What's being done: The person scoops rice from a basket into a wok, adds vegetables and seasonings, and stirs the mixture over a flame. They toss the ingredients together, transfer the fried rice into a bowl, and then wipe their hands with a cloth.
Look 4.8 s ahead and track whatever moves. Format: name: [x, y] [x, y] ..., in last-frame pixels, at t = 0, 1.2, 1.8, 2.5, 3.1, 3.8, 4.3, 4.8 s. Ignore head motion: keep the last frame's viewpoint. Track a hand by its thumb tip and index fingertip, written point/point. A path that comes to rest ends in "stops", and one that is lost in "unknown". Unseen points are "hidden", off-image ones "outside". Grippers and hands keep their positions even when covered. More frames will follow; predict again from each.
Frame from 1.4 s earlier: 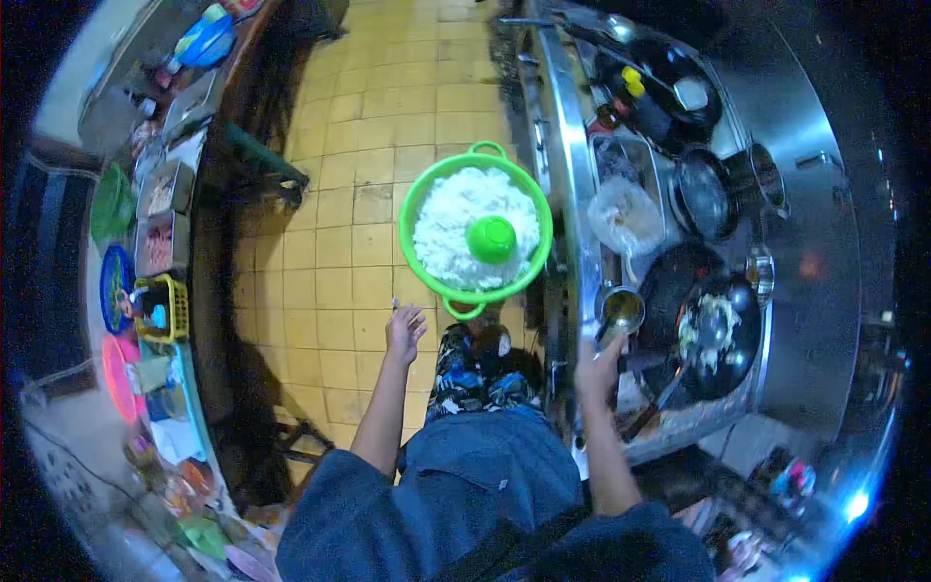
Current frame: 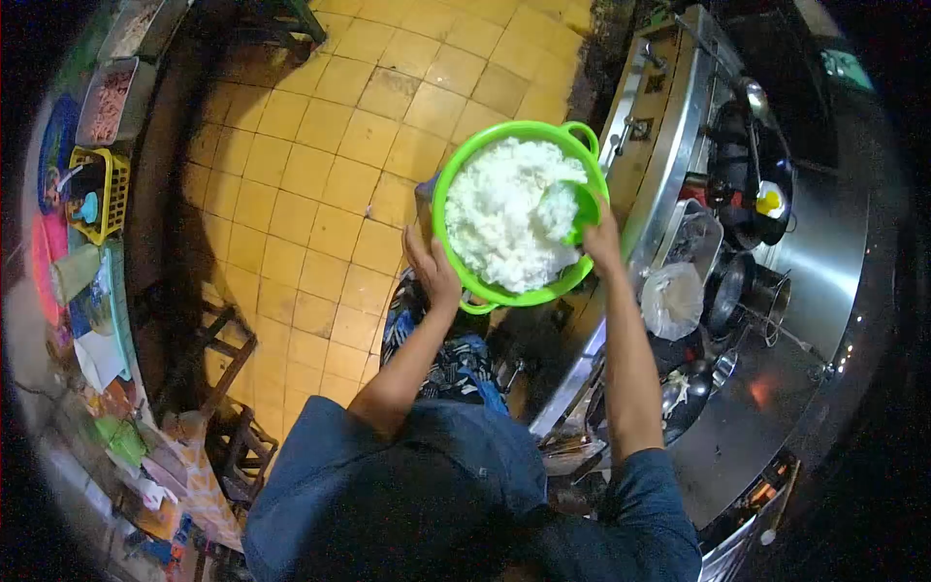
small green scoop bowl: [569, 212] [563, 194] [601, 197] [581, 271] [581, 265] [651, 357] [639, 383] [552, 213]
long-handled metal ladle: [695, 390] [695, 390] [695, 390] [695, 390] [695, 390] [695, 390] [695, 390] [638, 421]
left hand: [440, 242]/[411, 229] [490, 232]/[443, 197] [489, 232]/[446, 198] [551, 256]/[566, 221] [578, 246]/[580, 207] [682, 318]/[685, 332] [605, 311]/[596, 310] [529, 215]/[529, 190]
right hand: [588, 223]/[590, 189] [569, 212]/[577, 181] [597, 223]/[617, 190] [575, 269]/[599, 246] [569, 280]/[589, 243] [651, 373]/[659, 360] [631, 408]/[657, 403] [587, 436]/[588, 436]

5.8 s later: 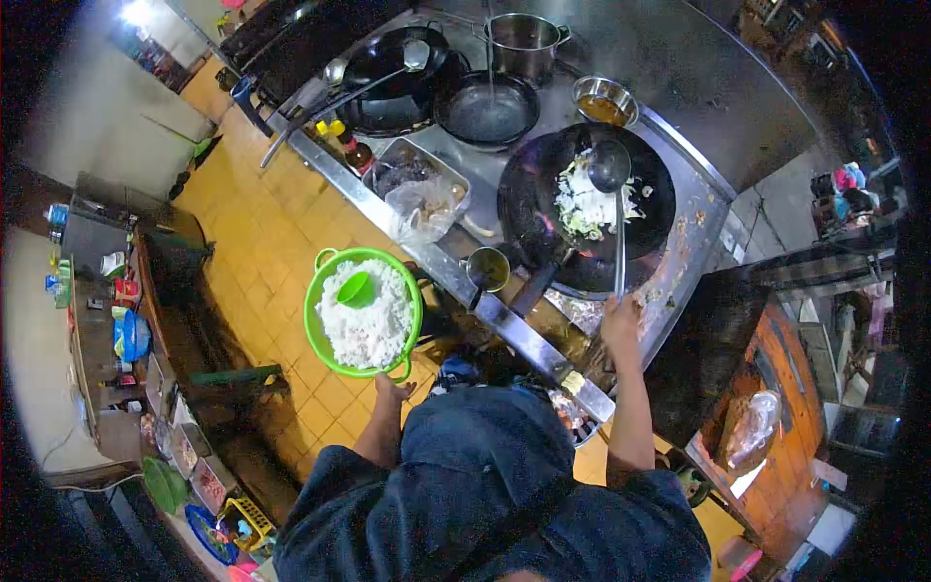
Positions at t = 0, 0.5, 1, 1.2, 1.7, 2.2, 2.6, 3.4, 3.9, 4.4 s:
long-handled metal ladle: [618, 204] [615, 201] [620, 203] [644, 202] [626, 223] [613, 214] [635, 217] [586, 257] [623, 240] [611, 201]
black wok with long handle: [607, 192] [607, 192] [607, 192] [607, 192] [607, 192] [607, 192] [607, 192] [583, 214] [585, 208] [603, 191]
left hand: [380, 361]/[389, 370] [392, 370]/[391, 367] [387, 373]/[388, 370] [381, 367]/[382, 367] [381, 367]/[371, 376] [485, 257]/[495, 245] [506, 264]/[506, 241] [555, 349]/[543, 357] [545, 302]/[539, 308] [490, 350]/[496, 353]
right hand: [612, 295]/[619, 303] [627, 288]/[634, 293] [640, 298]/[642, 296] [649, 309]/[654, 303] [624, 303]/[636, 299] [597, 288]/[604, 294] [612, 304]/[620, 309] [622, 377]/[628, 340] [652, 376]/[663, 338] [621, 305]/[632, 280]

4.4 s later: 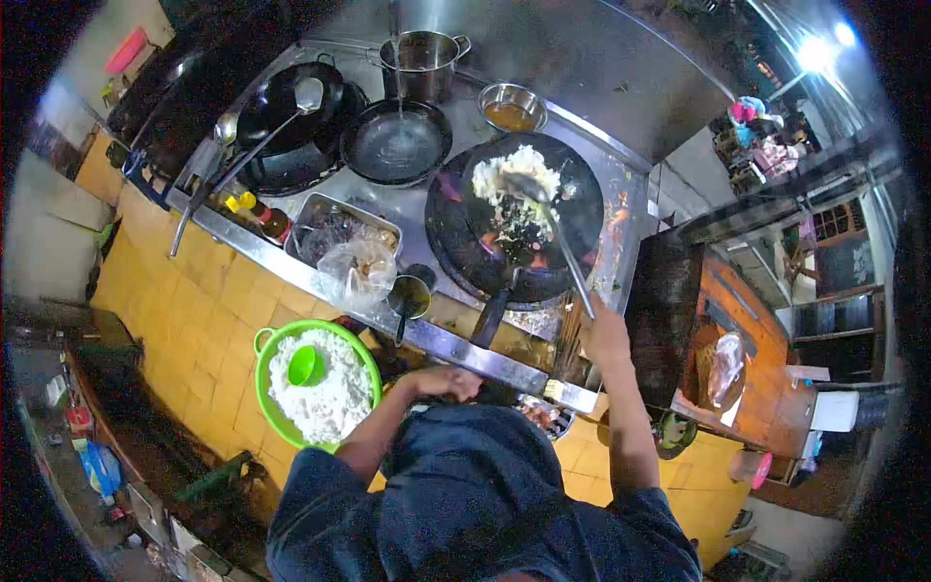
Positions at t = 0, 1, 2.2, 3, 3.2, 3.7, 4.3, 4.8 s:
long-handled metal ladle: [550, 215] [542, 196] [559, 199] [582, 206] [528, 213] [526, 215] [557, 249] [549, 238]
left hand: [471, 390]/[476, 389] [386, 323]/[394, 317] [394, 339]/[401, 337] [382, 335]/[397, 327] [387, 333]/[395, 328] [379, 328]/[392, 321] [402, 351]/[404, 355] [503, 321]/[503, 332]
right hand: [589, 317]/[592, 290] [564, 278]/[562, 296] [583, 283]/[589, 297] [591, 288]/[605, 274] [573, 297]/[583, 280] [577, 299]/[585, 280] [603, 335]/[609, 312] [568, 322]/[571, 306]

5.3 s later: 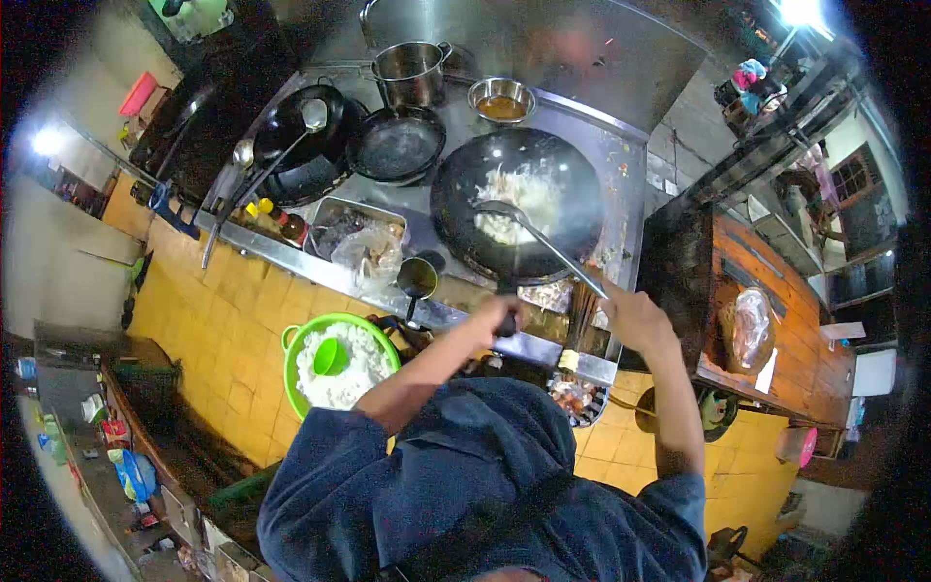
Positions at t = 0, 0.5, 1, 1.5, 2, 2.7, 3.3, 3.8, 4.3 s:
long-handled metal ladle: [529, 230] [539, 230] [575, 212] [538, 177] [510, 154] [524, 171] [530, 153] [503, 163] [525, 152]
black wok with long handle: [518, 204] [519, 218] [514, 199] [522, 181] stops
left hand: [528, 307]/[525, 313] [542, 343]/[539, 353] [516, 306]/[511, 314] [500, 296]/[491, 295] stops
right hand: [609, 301]/[609, 282] [595, 318]/[603, 294] [619, 311]/[625, 290] [608, 189]/[597, 183] [570, 87]/[562, 112] [574, 99]/[569, 121] [603, 83]/[591, 101] [581, 79]/[571, 102] [560, 104]/[553, 117]

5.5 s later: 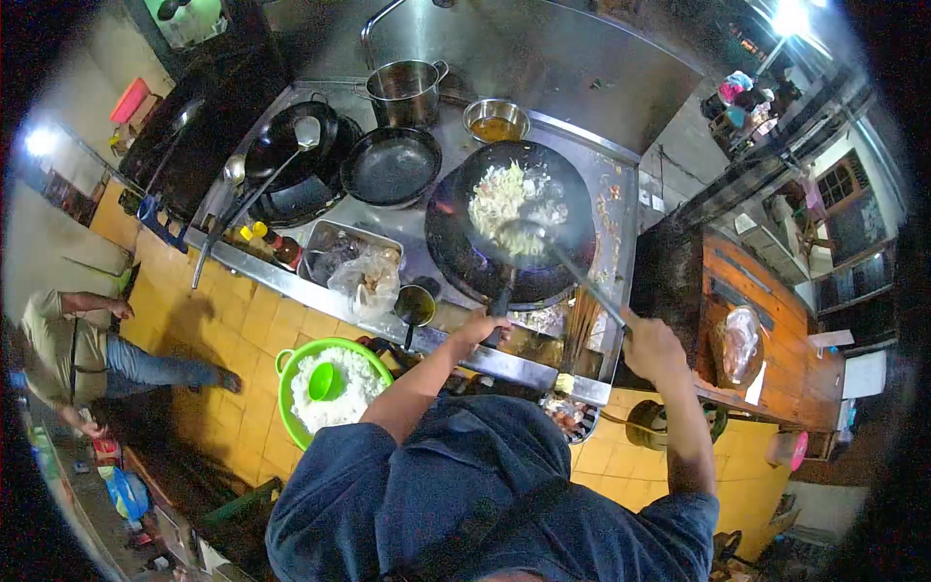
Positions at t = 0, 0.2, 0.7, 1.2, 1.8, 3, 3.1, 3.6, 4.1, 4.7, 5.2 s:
long-handled metal ladle: [556, 256] [533, 233] [527, 272] [542, 268] [545, 292] [550, 213] [536, 235] [562, 226] [548, 211] [582, 234] [554, 260]
black wok with long handle: [522, 205] [518, 209] [511, 232] [517, 246] [517, 239] [520, 208] stops
left hand: [509, 323]/[508, 326] [515, 313]/[515, 319] [527, 326]/[524, 335] [536, 368]/[535, 380] [521, 327]/[519, 340] [511, 315]/[503, 311] [511, 314]/[503, 307] [508, 313]/[502, 309] [509, 314]/[504, 309] [512, 314]/[509, 318] [509, 311]/[506, 318]
right hand: [626, 340]/[621, 312] [569, 325]/[573, 297] [613, 367]/[611, 331] [606, 375]/[604, 344] [596, 379]/[594, 345] [564, 325]/[571, 322] [551, 308]/[559, 309] [570, 304]/[579, 307] [568, 277]/[575, 287] [598, 311]/[605, 290] [573, 316]/[576, 310]

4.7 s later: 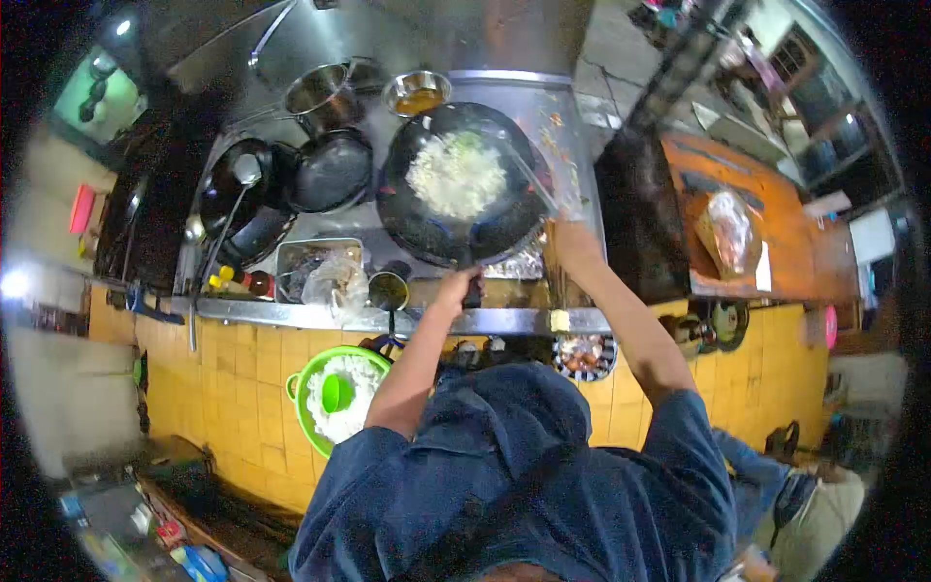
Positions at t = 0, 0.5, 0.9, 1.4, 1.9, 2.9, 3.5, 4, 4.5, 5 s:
long-handled metal ladle: [521, 167] [500, 202] [497, 208] [508, 227] [504, 208] [496, 174] [461, 197] [590, 250] [733, 511] outside
black wok with long handle: [461, 166] [461, 161] [476, 194] [479, 188] [477, 188] [459, 162] [460, 163] [460, 163] hidden hidden
left hand: [481, 269]/[479, 273] [476, 267]/[476, 275] [502, 267]/[498, 277] [483, 282]/[482, 291] [502, 313]/[503, 323] [476, 271]/[469, 270] [466, 321]/[468, 324] [576, 362]/[575, 376] [666, 528]/[663, 524] [655, 574]/[658, 572]
right hand: [563, 238]/[565, 216] [538, 251]/[540, 244] [586, 263]/[579, 254] [574, 293]/[569, 281] [566, 286]/[563, 273] [533, 254]/[539, 231] [504, 270]/[502, 282] [596, 391]/[602, 369] [638, 562]/[644, 558] outside

